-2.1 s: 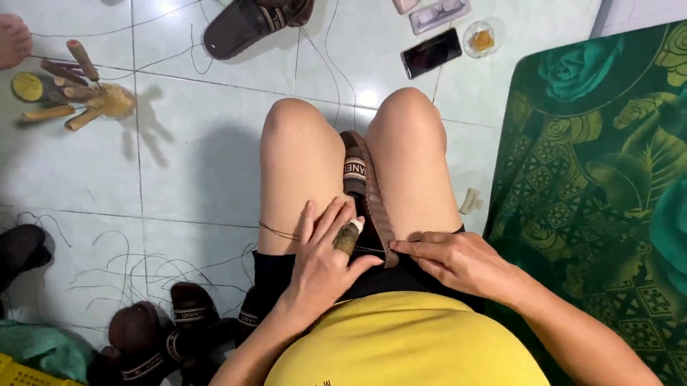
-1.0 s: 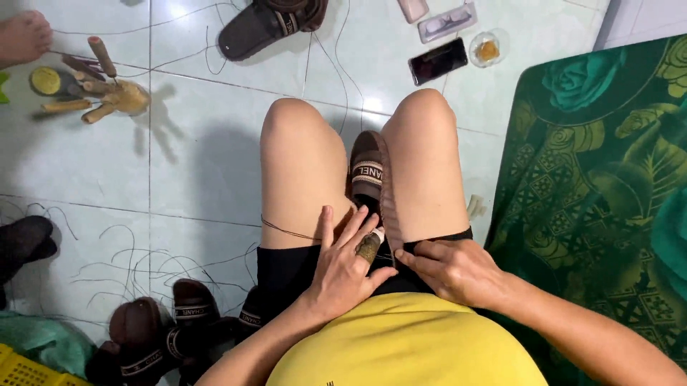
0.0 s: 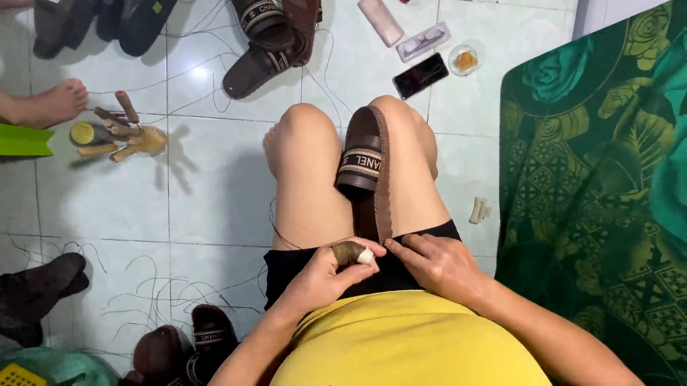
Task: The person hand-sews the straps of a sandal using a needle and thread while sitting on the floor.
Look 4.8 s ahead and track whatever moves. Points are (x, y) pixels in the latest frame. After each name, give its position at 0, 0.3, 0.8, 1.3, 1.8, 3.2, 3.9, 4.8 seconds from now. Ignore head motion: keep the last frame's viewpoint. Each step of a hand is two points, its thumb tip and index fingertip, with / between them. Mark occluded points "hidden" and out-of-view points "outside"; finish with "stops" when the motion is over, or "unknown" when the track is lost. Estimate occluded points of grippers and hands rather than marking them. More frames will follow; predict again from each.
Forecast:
brown slide sandal with lettered strap: (366, 174) (363, 171) (363, 172) (364, 176) (363, 177) (381, 182) (384, 172) (384, 176)
wooden-handled sewing awl: hidden hidden (433, 240) (423, 247) (412, 272) (416, 238) (430, 242) hidden
dark sewing thread: (292, 244) (293, 244) (300, 239) (311, 244) (307, 243) (381, 229) (398, 227) (312, 216)
left hand: (375, 268)/(378, 267) (371, 241)/(367, 243) (379, 236)/(375, 229) (369, 263)/(368, 256) (383, 256)/(379, 263) (354, 246)/(353, 247) (386, 216)/(387, 218) (400, 263)/(384, 212)
right hand: (401, 251)/(389, 244) (401, 246)/(387, 240) (460, 250)/(434, 242) (400, 253)/(402, 242) (398, 269)/(397, 268) (397, 247)/(397, 248) (406, 258)/(405, 258) (421, 251)/(396, 243)

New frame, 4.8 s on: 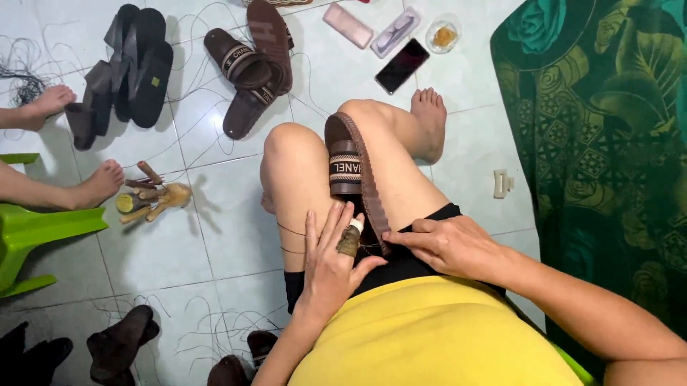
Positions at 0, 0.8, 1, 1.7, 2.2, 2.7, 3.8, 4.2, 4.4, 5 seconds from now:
wooden-handled sewing awl: hidden hidden hidden hidden hidden (431, 249) (421, 237) (417, 232) (405, 233) (407, 224)
dark sewing thread: (296, 234) (297, 231) (297, 237) (294, 260) (297, 256) (307, 258) (374, 248) (310, 261) (392, 180) (386, 184)
left hand: (389, 260)/(362, 215) (390, 250)/(367, 210) (384, 255)/(366, 221) (357, 252)/(361, 246) (372, 251)/(368, 248) (368, 266)/(366, 261) (352, 258)/(357, 264) (374, 263)/(372, 254) (370, 257)/(370, 250) (350, 153)/(356, 164)
right hand: (411, 244)/(385, 240) (399, 239)/(384, 236) (396, 246)/(385, 242) (399, 251)/(383, 246) (409, 244)/(389, 242) (412, 264)/(411, 247) (433, 221)/(418, 223) (400, 246)/(388, 223) (397, 240)/(398, 235) (386, 241)/(383, 241)

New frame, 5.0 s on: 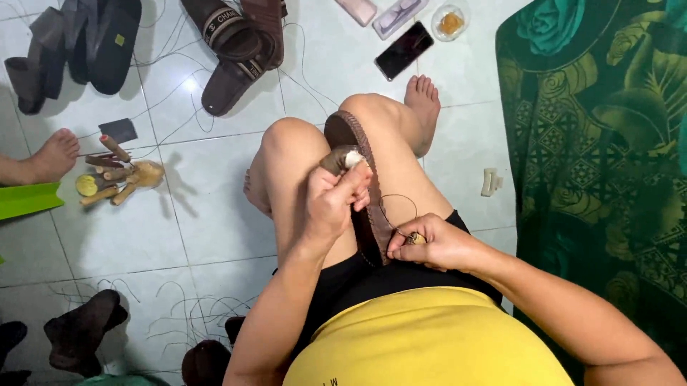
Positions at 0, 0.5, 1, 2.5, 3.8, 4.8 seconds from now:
wooden-handled sewing awl: (414, 238) (440, 262) hidden hidden (432, 270) (547, 194)
dark sewing thread: (398, 196) (317, 241) (309, 235) (302, 237) (304, 231) (308, 241)
left hand: (364, 162)/(369, 174) (356, 267)/(358, 272) (325, 263)/(308, 245) (371, 299)/(376, 296) (386, 276)/(379, 282) (361, 268)/(365, 254)
right hand: (392, 254)/(389, 253) (423, 269)/(402, 250) (415, 261)/(390, 245) (408, 267)/(391, 258) (410, 278)/(408, 272) (581, 148)/(563, 125)

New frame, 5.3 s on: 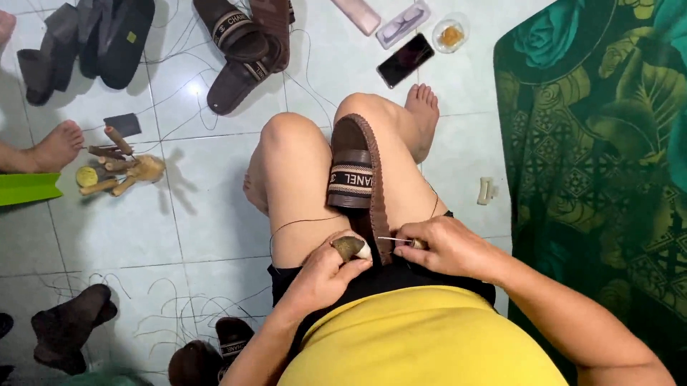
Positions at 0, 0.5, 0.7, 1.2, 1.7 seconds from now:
dark sewing thread: (306, 220) (383, 215) (378, 200) (303, 211) (291, 217)
left hand: (370, 261)/(370, 255) (379, 182)/(378, 185) (361, 141)/(368, 145) (349, 259)/(350, 262) (373, 263)/(356, 225)
right hand: (401, 252)/(404, 252) (395, 254)/(389, 251) (390, 248)/(386, 246) (417, 245)/(392, 231) (412, 252)/(388, 244)

